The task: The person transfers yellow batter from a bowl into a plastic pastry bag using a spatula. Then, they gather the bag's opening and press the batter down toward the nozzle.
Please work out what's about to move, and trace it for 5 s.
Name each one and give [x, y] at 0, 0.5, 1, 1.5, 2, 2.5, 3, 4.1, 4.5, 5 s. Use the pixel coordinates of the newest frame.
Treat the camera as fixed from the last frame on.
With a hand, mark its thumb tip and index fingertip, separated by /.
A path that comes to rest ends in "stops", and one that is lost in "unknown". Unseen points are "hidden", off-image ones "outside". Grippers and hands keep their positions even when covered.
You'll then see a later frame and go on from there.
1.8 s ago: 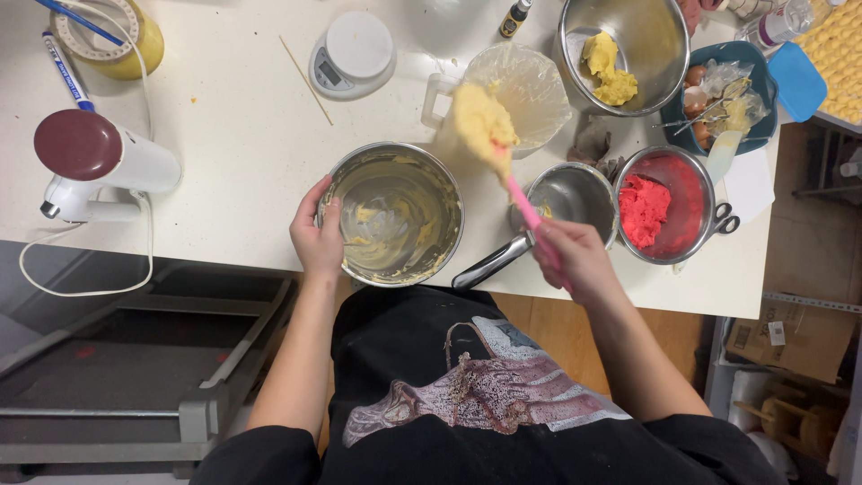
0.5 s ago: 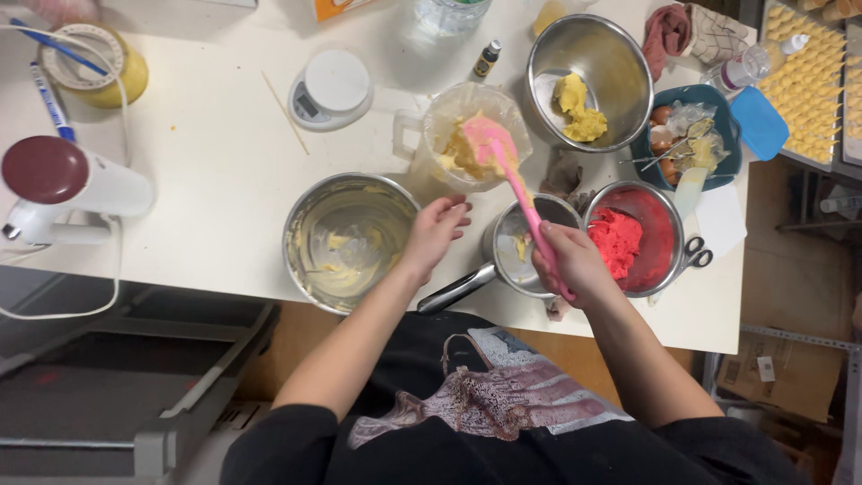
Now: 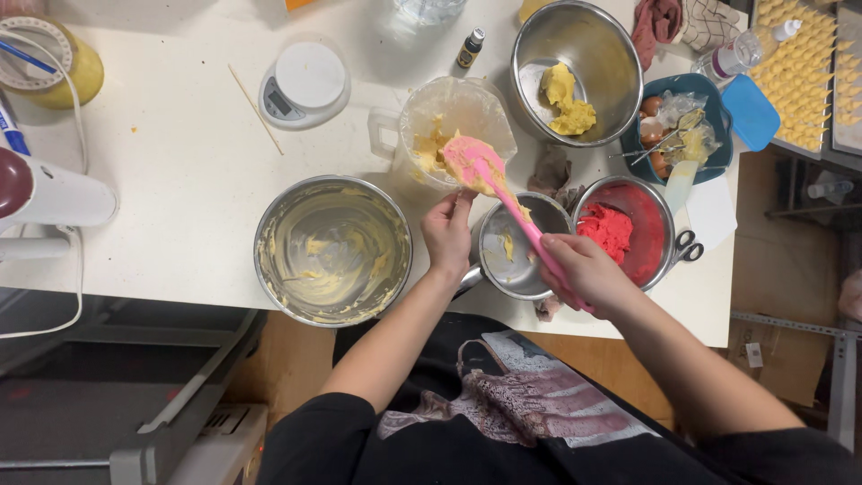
pink silicone spatula: [516, 214] [545, 224] [599, 242] [456, 256] [354, 200] [347, 268] [368, 271] [401, 255] [386, 229] [369, 304]
large steel mixing bowl with batter residue: [333, 251] [333, 251] [333, 251] [333, 251] [337, 245] [333, 229] [337, 229] [347, 230] [327, 238] [329, 238]
left hand: [467, 193]/[473, 185] [461, 193]/[471, 186] [458, 198]/[468, 192] [224, 288]/[235, 272] [283, 252]/[278, 207] [286, 230]/[279, 202] [292, 231]/[284, 204] [323, 196]/[307, 195] [293, 221]/[267, 227] [290, 234]/[277, 233]
right hand: [547, 237]/[536, 262] [582, 241]/[594, 285] [651, 273]/[637, 311] [513, 301]/[504, 310] [395, 221]/[386, 197] [366, 281]/[377, 288] [386, 290]/[390, 288] [417, 280]/[420, 276] [401, 244]/[416, 248] [386, 322]/[394, 329]

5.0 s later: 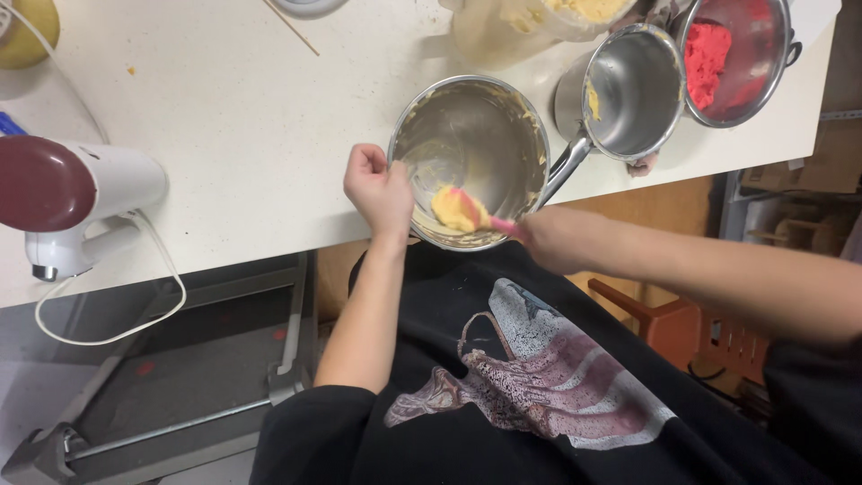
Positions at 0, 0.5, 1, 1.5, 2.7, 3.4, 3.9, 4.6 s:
pink silicone spatula: [501, 225] [478, 233] [720, 41] [696, 33] [851, 66] [535, 166] [524, 183] [490, 226]
large steel mixing bowl with batter residue: [469, 163] [473, 182] [522, 196] [522, 196] [522, 196] [435, 201] [415, 195] [419, 189]
left hand: [394, 164]/[383, 167] [358, 152]/[373, 167] [446, 69]/[456, 71] [571, 45]/[571, 55] [531, 74]/[537, 69] [380, 186]/[366, 146] [364, 174]/[362, 128] [371, 176]/[365, 131]
right hand: [529, 242]/[536, 247] [509, 254]/[485, 248] [741, 135]/[746, 88] [738, 103]/[723, 53] outside [602, 200]/[599, 178] [578, 202]/[569, 193] [516, 235]/[528, 241]

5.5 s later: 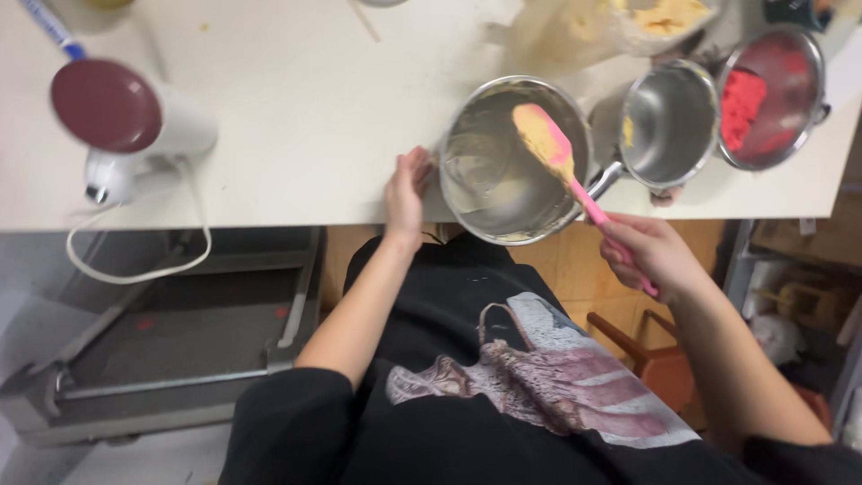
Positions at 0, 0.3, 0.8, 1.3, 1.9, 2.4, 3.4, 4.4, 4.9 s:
pink silicone spatula: [580, 194] [572, 207] [557, 198] [545, 238] [552, 234] [560, 189] [551, 170] [567, 183] [534, 181]
large steel mixing bowl with batter residue: [516, 160] [522, 159] [522, 159] [522, 159] [522, 159] [510, 158] [505, 160] [504, 167] [498, 160]
left hand: [399, 155]/[420, 147] [404, 157]/[427, 144] [421, 164]/[424, 117] [426, 169]/[465, 89] [391, 157]/[455, 91] [455, 167]/[431, 128] [450, 182]/[423, 150] [464, 135]/[452, 100] [440, 153]/[431, 124]
right hand: [610, 224]/[593, 229] [601, 237]/[581, 237] [588, 236]/[567, 232] [595, 270]/[568, 272] [601, 267]/[573, 265] [592, 218]/[591, 223] [582, 194]/[583, 194] [591, 215]/[591, 213] [562, 207]/[556, 206]

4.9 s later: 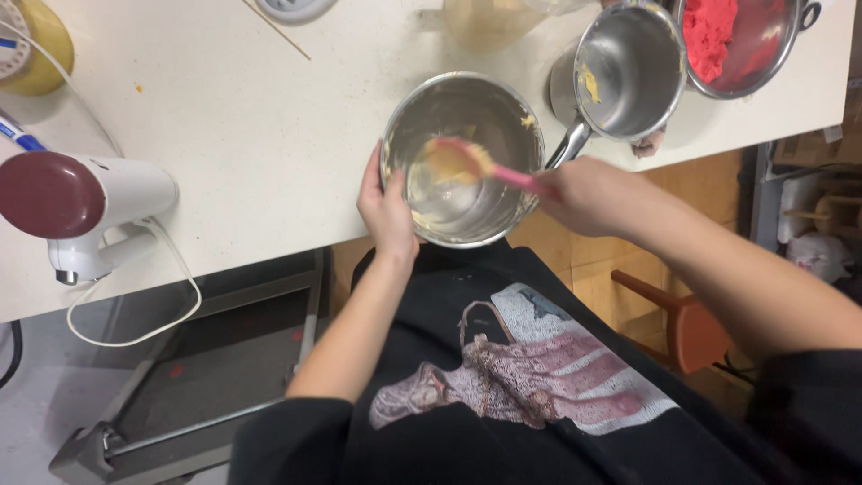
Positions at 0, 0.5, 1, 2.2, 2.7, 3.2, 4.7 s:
pink silicone spatula: [504, 175] [504, 220] [484, 225] [489, 169] [479, 201] [502, 207] [544, 168]
left hand: [400, 166]/[387, 136] [408, 188]/[387, 144] [399, 189]/[396, 165] [405, 161]/[381, 196] [405, 162]/[386, 198] [403, 161]/[385, 200] [416, 132]/[387, 136]
right hand: [537, 199]/[534, 196] [532, 237]/[536, 239] [511, 235]/[502, 246] [514, 178]/[532, 190] [510, 206]/[524, 206] [547, 210]/[535, 200] [582, 202]/[575, 190]

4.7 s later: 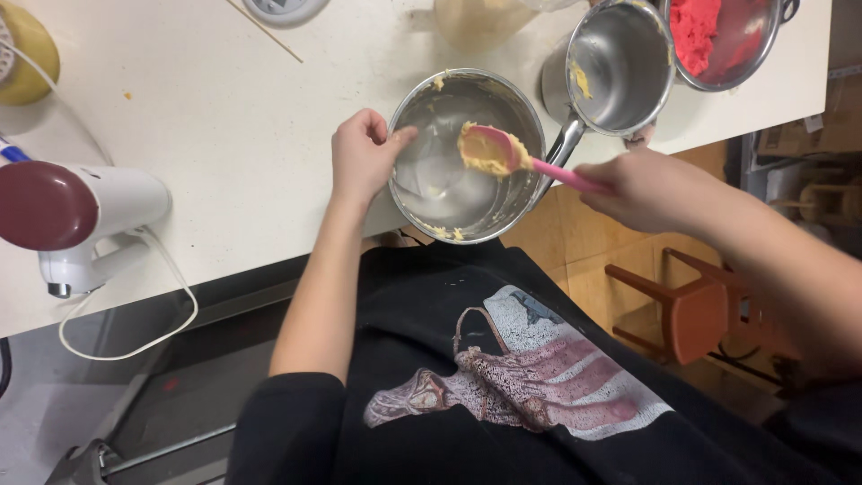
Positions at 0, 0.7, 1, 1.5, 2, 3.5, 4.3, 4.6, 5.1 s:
pink silicone spatula: [541, 167] [476, 212] [521, 190] [497, 228] [516, 183] [516, 132] [506, 193] [497, 137] [463, 88]
large steel mixing bowl with batter residue: [466, 156] [452, 168] [450, 162] [449, 133] [417, 136] [429, 140] [413, 109] [399, 112] [407, 119]
left hand: [412, 135]/[383, 140] [396, 156]/[380, 186] [402, 152]/[386, 185] [391, 136]/[380, 174] [322, 188]/[342, 204] [385, 141]/[373, 178] [337, 140]/[354, 170] [332, 154]/[326, 169] [345, 134]/[335, 141]
right hand: [581, 199]/[572, 187] [515, 231]/[502, 225] [559, 205]/[567, 202] [524, 240]/[511, 246] [560, 212]/[554, 214] [566, 170]/[550, 141] [542, 218]/[518, 217] [533, 166]/[527, 155] [526, 113]/[503, 93]

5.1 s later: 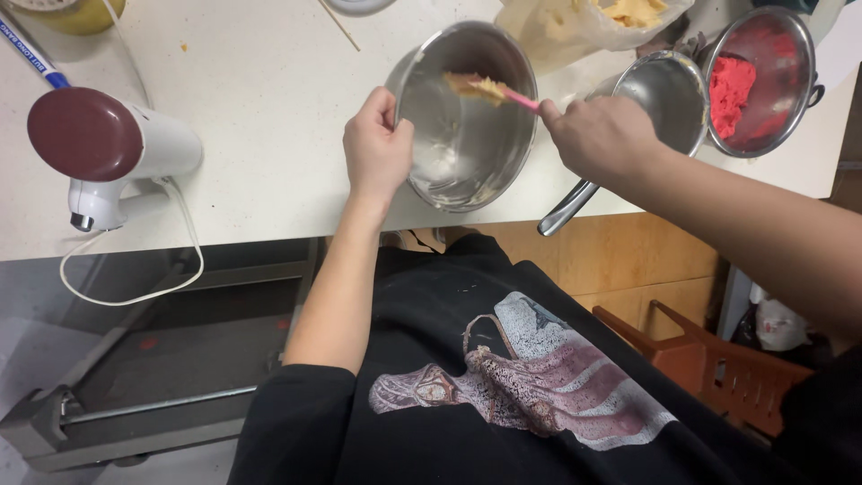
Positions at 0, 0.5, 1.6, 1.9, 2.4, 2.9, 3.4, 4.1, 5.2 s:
pink silicone spatula: [517, 98] [498, 196] [531, 227] [657, 186] [760, 51] [700, 91] [721, 117] [854, 167] [694, 25]
large steel mixing bowl with batter residue: [462, 117] [469, 133] [470, 105] [440, 104] [465, 146] stops
left hand: [399, 121]/[390, 126] [406, 140]/[401, 151] [400, 95]/[385, 126] [363, 118]/[357, 152] [581, 68]/[572, 81] [620, 92]/[610, 88] [624, 79]/[614, 83] [630, 79]/[621, 77] [644, 83]/[646, 72]
right hand: [574, 132]/[554, 110] [524, 214]/[507, 210] [574, 252]/[546, 248] [691, 250]/[661, 227] [771, 139]/[788, 84] [748, 163]/[734, 113] [767, 213]/[753, 133] outside [702, 117]/[714, 65]

